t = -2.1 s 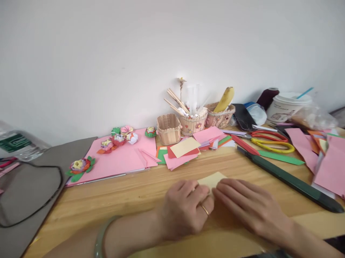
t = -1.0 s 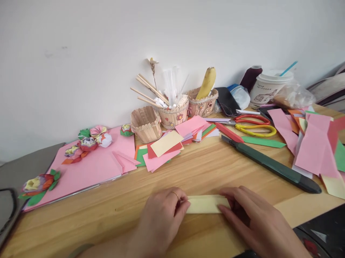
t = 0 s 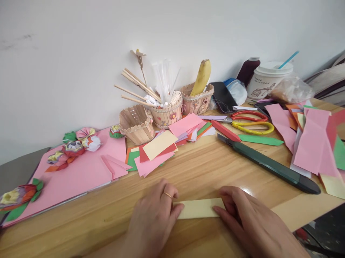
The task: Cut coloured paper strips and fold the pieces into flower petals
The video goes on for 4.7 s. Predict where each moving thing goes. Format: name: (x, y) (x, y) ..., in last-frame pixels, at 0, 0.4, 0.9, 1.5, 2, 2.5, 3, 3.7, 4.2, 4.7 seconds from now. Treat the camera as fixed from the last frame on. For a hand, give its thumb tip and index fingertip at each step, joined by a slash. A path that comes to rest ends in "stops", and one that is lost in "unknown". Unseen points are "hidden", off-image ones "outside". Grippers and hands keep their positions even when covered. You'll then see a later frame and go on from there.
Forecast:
pale yellow paper piece: (198, 209) (201, 207) (203, 208) (198, 209) (192, 208) (189, 206) (197, 193) (198, 191) (197, 190) (201, 192)
left hand: (174, 199)/(176, 203) (193, 214)/(194, 206) (184, 229)/(193, 212) (162, 231)/(171, 214) (154, 215)/(175, 197) (181, 213)/(192, 181) (179, 207)/(192, 205) (183, 218)/(186, 219) (185, 219)/(188, 217) (185, 219)/(183, 221)
right hand: (219, 203)/(222, 202) (213, 241)/(206, 213) (215, 251)/(207, 215) (240, 245)/(225, 217) (220, 213)/(217, 217) (197, 254)/(182, 232) (205, 219)/(197, 217) (198, 201)/(200, 211) (197, 198)/(201, 208) (208, 217)/(195, 212)

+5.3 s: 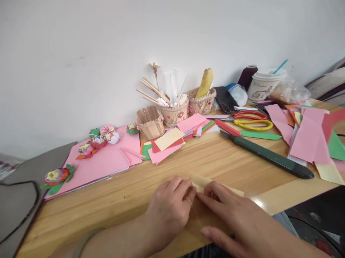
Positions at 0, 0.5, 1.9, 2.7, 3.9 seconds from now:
pale yellow paper piece: (211, 187) (220, 206) (215, 205) stops
left hand: (194, 192)/(193, 194) (192, 199)/(197, 188) (193, 192)/(196, 185) (193, 194)/(198, 187) (188, 192)/(195, 188)
right hand: (205, 218)/(199, 205) (209, 181)/(211, 187) (211, 186)/(203, 185) (212, 187)/(203, 183) (220, 193)/(203, 183)

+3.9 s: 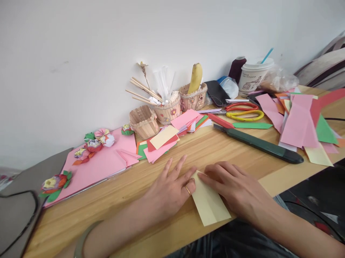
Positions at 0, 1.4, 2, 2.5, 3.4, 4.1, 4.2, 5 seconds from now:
pale yellow paper piece: (210, 199) (195, 172) (194, 172) (194, 170) (203, 174) (202, 179) (202, 182) (200, 188)
left hand: (185, 187)/(192, 183) (189, 193)/(188, 200) (187, 192)/(189, 199) (195, 189)/(191, 195) (188, 180)/(186, 181) (183, 182)/(189, 176) (184, 182)/(188, 176) (187, 178)/(189, 177)
right hand: (215, 184)/(199, 177) (206, 179)/(208, 188) (205, 178)/(207, 184) (205, 176)/(206, 179) (217, 205)/(198, 195) (194, 160)/(193, 165) (197, 161)/(196, 167) (200, 174)/(196, 175)

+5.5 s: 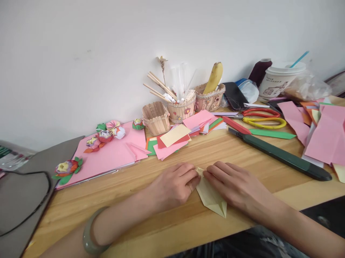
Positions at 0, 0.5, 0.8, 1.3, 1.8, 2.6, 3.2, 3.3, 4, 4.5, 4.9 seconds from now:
pale yellow paper piece: (211, 193) (210, 194) (210, 194) (210, 194) (211, 183) stops
left hand: (199, 179)/(198, 182) (202, 181)/(197, 181) (201, 183)/(201, 174) (196, 185)/(202, 179) (196, 183)/(199, 183) (204, 186)/(203, 191) (200, 185)/(200, 190) (199, 185)/(200, 190) (196, 185)/(194, 186) (203, 189)/(213, 190) (203, 194)/(204, 189)
right hand: (212, 180)/(208, 180) (211, 178)/(209, 182) (211, 176)/(201, 175) (222, 181)/(211, 182) (233, 201)/(222, 192) (231, 185)/(228, 192) (227, 180)/(230, 189) (225, 181)/(230, 189) (225, 181)/(231, 186) (239, 202)/(217, 189) (249, 203)/(225, 189)

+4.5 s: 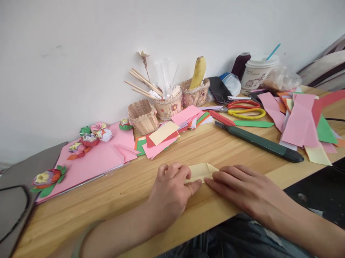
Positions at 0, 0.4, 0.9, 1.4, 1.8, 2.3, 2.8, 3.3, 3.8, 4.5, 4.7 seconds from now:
pale yellow paper piece: (200, 173) (200, 174) (201, 175) (195, 188) (197, 176) (199, 173) (199, 172) (194, 170) (193, 169) stops
left hand: (193, 183)/(202, 182) (192, 187)/(194, 183) (187, 190)/(190, 189) (186, 181)/(193, 169) (185, 175)/(189, 177) (182, 176)/(190, 180) (187, 181)/(193, 178) (184, 178)/(188, 178) (182, 176)/(187, 178) (182, 175)/(186, 180) (183, 175)/(184, 180)
right hand: (225, 191)/(206, 181) (234, 190)/(213, 180) (240, 192)/(219, 181) (205, 217)/(186, 209) (211, 179)/(197, 170) (212, 175)/(200, 163) (214, 176)/(203, 166) (206, 174)/(198, 165) (207, 167)/(199, 163) (203, 168)/(204, 171) (203, 167)/(204, 171)

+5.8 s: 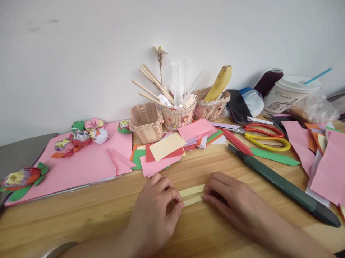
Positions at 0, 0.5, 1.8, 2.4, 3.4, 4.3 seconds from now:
pale yellow paper piece: (192, 195) (192, 195) (192, 191) (192, 195) (196, 218) (200, 213)
left hand: (180, 198)/(181, 208) (179, 196)/(178, 205) (185, 217)/(192, 203) (180, 229)/(187, 205) (194, 234)/(188, 231) (187, 218)/(195, 209)
right hand: (205, 193)/(208, 200) (204, 191)/(208, 200) (205, 223)/(192, 197) (211, 234)/(200, 197) (209, 226)/(202, 222) (209, 203)/(210, 209)

